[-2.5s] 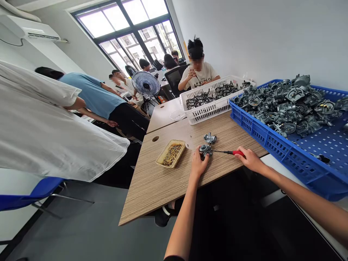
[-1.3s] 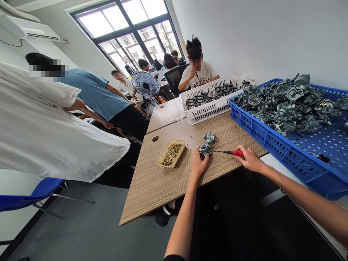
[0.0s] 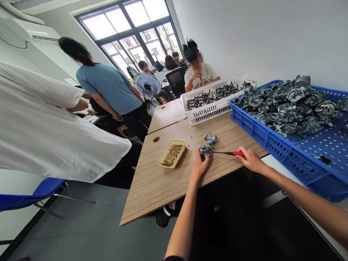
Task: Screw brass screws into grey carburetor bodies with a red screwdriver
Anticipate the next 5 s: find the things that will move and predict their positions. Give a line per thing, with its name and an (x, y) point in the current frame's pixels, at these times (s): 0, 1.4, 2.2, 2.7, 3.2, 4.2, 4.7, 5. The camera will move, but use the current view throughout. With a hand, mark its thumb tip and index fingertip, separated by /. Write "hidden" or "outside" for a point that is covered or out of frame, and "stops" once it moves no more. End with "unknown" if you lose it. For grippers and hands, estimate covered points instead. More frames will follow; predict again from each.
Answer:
left hand: (207, 154)/(203, 146) (207, 155)/(203, 146) (207, 154)/(203, 146) (207, 154)/(203, 146) (207, 154)/(204, 146) (190, 152)/(192, 147) (190, 153)/(192, 149) (193, 153)/(195, 150)
right hand: (236, 155)/(239, 156) (236, 156)/(238, 153) (236, 155)/(239, 155) (236, 155)/(240, 156) (237, 152)/(241, 155) (203, 146)/(207, 143) (196, 144)/(205, 144) (204, 137)/(214, 138)

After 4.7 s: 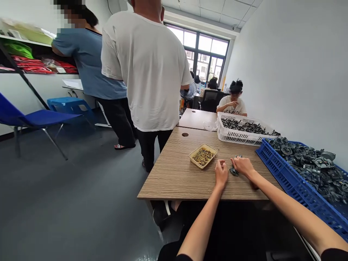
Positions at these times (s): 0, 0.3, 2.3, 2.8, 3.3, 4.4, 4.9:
grey carburetor body: (234, 170) (245, 169) hidden hidden hidden hidden hidden
left hand: (223, 164)/(226, 162) (226, 165)/(228, 164) (230, 168)/(231, 168) stops
right hand: (232, 159)/(236, 163) (245, 157)/(249, 162) unknown

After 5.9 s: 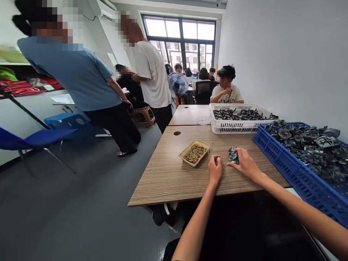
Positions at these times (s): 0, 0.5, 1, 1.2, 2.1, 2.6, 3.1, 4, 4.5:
grey carburetor body: (234, 157) (226, 162) (226, 161) (229, 161) (227, 165) stops
left hand: (218, 158)/(220, 158) (216, 157)/(219, 156) (224, 160)/(226, 157) (223, 160)/(226, 158) (220, 160)/(220, 154) (190, 150)/(193, 150) (191, 150)/(194, 150) (194, 150)/(194, 150) (225, 162)/(224, 163)
right hand: (229, 161)/(234, 153) (223, 165)/(224, 158) (226, 162)/(221, 154) (226, 167)/(223, 152) (251, 168)/(252, 165) stops

